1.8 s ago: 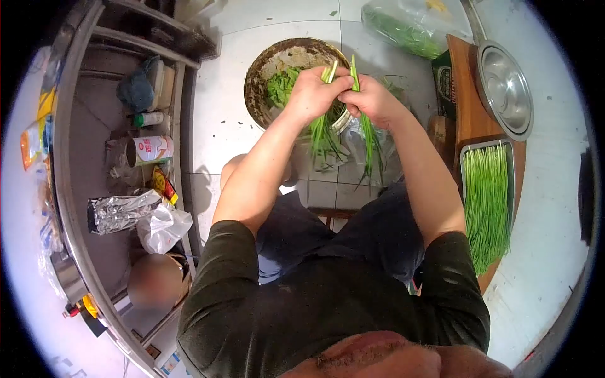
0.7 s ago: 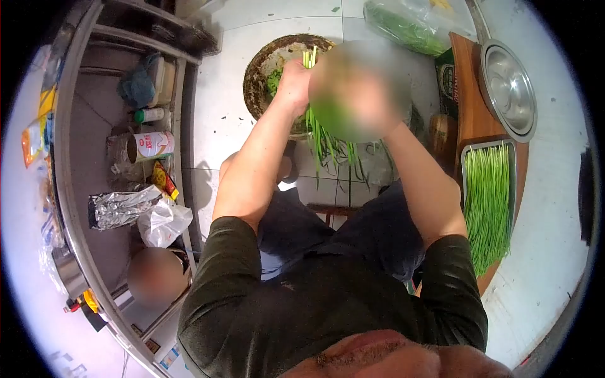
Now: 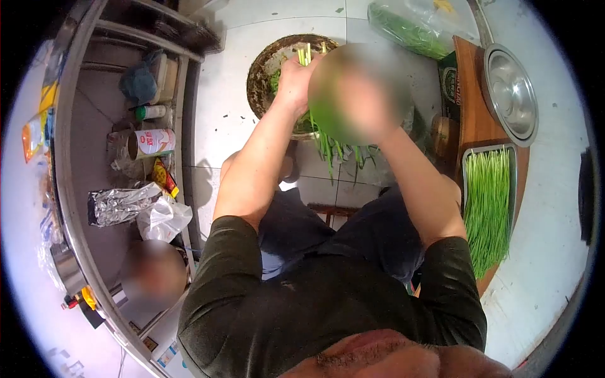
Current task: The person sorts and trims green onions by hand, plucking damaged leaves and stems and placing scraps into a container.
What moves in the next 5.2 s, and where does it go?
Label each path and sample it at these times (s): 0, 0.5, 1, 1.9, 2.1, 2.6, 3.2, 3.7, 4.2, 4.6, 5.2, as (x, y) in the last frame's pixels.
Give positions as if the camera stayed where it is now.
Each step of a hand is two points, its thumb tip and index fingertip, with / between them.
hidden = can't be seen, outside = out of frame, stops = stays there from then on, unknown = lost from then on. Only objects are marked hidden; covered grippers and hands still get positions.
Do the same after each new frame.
bunch of green onions: (323, 113) (327, 112) (333, 113) (319, 112) (312, 109) (309, 115) (312, 116) (306, 111) (320, 118) (320, 113) (331, 114)
left hand: (326, 55)/(326, 62) (320, 52)/(320, 64) (327, 56)/(325, 66) (318, 57)/(320, 59) (300, 52)/(303, 55) (329, 69)/(326, 74) (334, 77)/(330, 81) (310, 57)/(306, 61) (340, 75)/(338, 79) (333, 74)/(327, 78) (339, 69)/(338, 71)
right hand: (334, 94)/(334, 79) (345, 84)/(354, 81) (338, 88)/(340, 83) (344, 79)/(335, 81) (343, 80)/(338, 83) (343, 85)/(347, 83) (343, 87)/(348, 85) (348, 81)/(348, 83) (345, 81)/(347, 87) (371, 70)/(373, 73) (342, 82)/(342, 81)

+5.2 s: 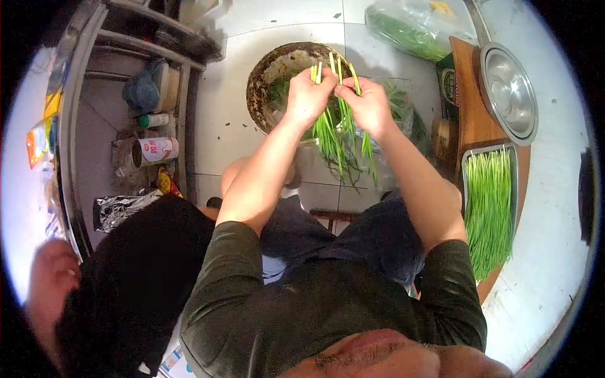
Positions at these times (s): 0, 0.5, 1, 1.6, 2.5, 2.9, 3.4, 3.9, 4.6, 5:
bunch of green onions: (328, 121) (317, 120) (323, 125) (328, 120) (318, 118) (318, 124) (316, 125) (325, 124) stops
left hand: (334, 76)/(334, 79) (313, 65)/(315, 69) (337, 75)/(337, 82) (338, 77)/(334, 78) (311, 69)/(313, 76) (318, 72)/(316, 81) (321, 72)/(318, 78) (341, 78)/(342, 85) (335, 74)/(335, 80) (338, 78)/(338, 83)
right hand: (338, 89)/(338, 88) (344, 85)/(339, 93) (343, 86)/(341, 89) (342, 90)/(347, 90) (345, 93)/(347, 98) (342, 93)/(346, 98) (344, 92)/(347, 96) (342, 97)/(345, 99) (361, 73)/(359, 76) (344, 87)/(343, 85)

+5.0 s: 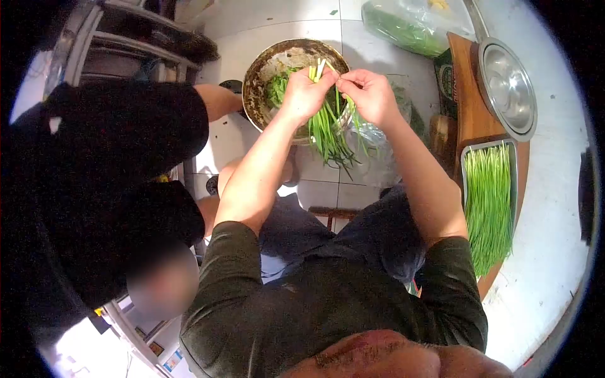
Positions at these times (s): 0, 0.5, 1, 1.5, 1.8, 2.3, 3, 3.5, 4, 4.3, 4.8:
bunch of green onions: (324, 119) (308, 111) (318, 121) (317, 120) (312, 116) (315, 119) (312, 117) (313, 119) (314, 120) (328, 117) (304, 130)
left hand: (334, 76)/(335, 80) (301, 62)/(299, 64) (334, 74)/(332, 77) (320, 66)/(322, 73) (305, 59)/(307, 66) (319, 65)/(320, 71) (308, 66)/(308, 68) (315, 71)/(316, 75) (319, 68)/(317, 76) (325, 60)/(327, 72) (260, 51)/(276, 68)
right hand: (340, 84)/(339, 82) (353, 79)/(353, 77) (339, 84)/(338, 83) (342, 86)/(338, 87) (346, 79)/(341, 84) (342, 82)/(340, 84) (346, 79)/(344, 82) (348, 79)/(346, 81) (345, 81)/(345, 83) (329, 86)/(328, 86) (358, 160)/(356, 118)

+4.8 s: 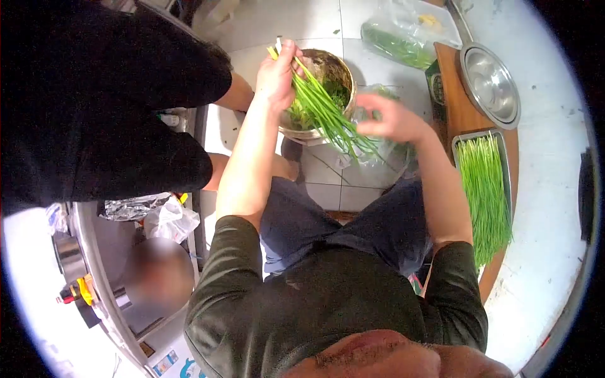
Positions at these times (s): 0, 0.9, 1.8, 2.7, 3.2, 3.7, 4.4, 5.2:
bunch of green onions: (317, 102) (328, 141) (551, 263) hidden hidden hidden hidden hidden
bunch of green onions: hidden hidden hidden hidden hidden hidden (379, 103) (382, 117)
left hand: (288, 41)/(297, 54) (316, 53)/(322, 70) (291, 66)/(297, 61) (329, 84)/(324, 83) (331, 102)/(329, 93) (332, 105)/(331, 92) (337, 107)/(336, 92) (339, 110)/(333, 98)
right hand: (361, 129)/(357, 101) (366, 98)/(361, 103) unknown

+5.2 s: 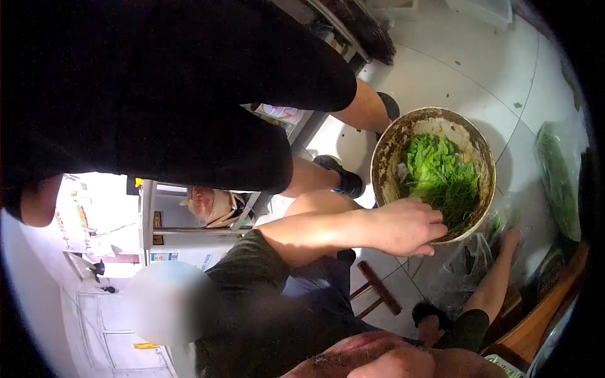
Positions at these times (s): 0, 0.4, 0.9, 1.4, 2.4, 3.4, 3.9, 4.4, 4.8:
bunch of green onions: (492, 236) (491, 228) (490, 230) (492, 237) hidden outside (402, 332) (413, 295) (429, 294)
left hand: (427, 254)/(438, 232) (428, 253)/(441, 230) (427, 255)/(440, 232) (427, 257)/(439, 234) (419, 248)/(425, 229) outside/(418, 374) (399, 353)/(425, 328) (422, 304)/(437, 295) (436, 299)/(444, 272)
right hand: (508, 232)/(511, 236) (507, 227)/(508, 231) (504, 227)/(505, 228) (503, 229)/(501, 234) (503, 285)/(506, 289) outside (437, 313)/(444, 290) (464, 292)/(471, 267) (445, 278)/(449, 264)

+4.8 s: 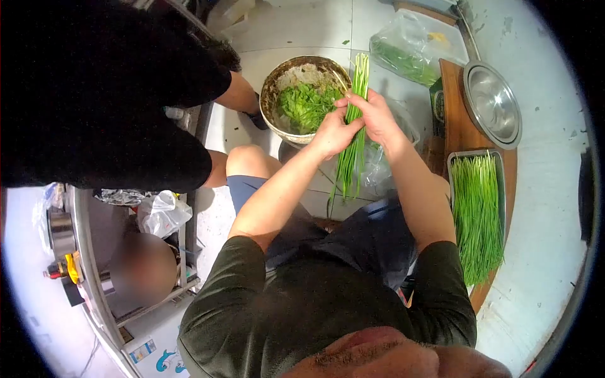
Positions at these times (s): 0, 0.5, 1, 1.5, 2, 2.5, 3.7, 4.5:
bunch of green onions: (354, 123) (356, 114) (387, 107) (358, 111) (354, 112) (360, 100) (359, 105) (367, 105)
left hand: (361, 121)/(352, 115) (334, 82)/(335, 87) (306, 58)/(300, 67) (337, 74)/(335, 77) (334, 72)/(335, 75) (301, 53)/(307, 55) (338, 72)/(341, 77) (327, 66)/(331, 72)
right hand: (348, 94)/(345, 93) (345, 96)/(342, 94) (378, 88)/(375, 83) (348, 95)/(345, 92) (342, 92)/(339, 92) (359, 82)/(351, 78) (350, 85)/(342, 84) (361, 81)/(353, 79)

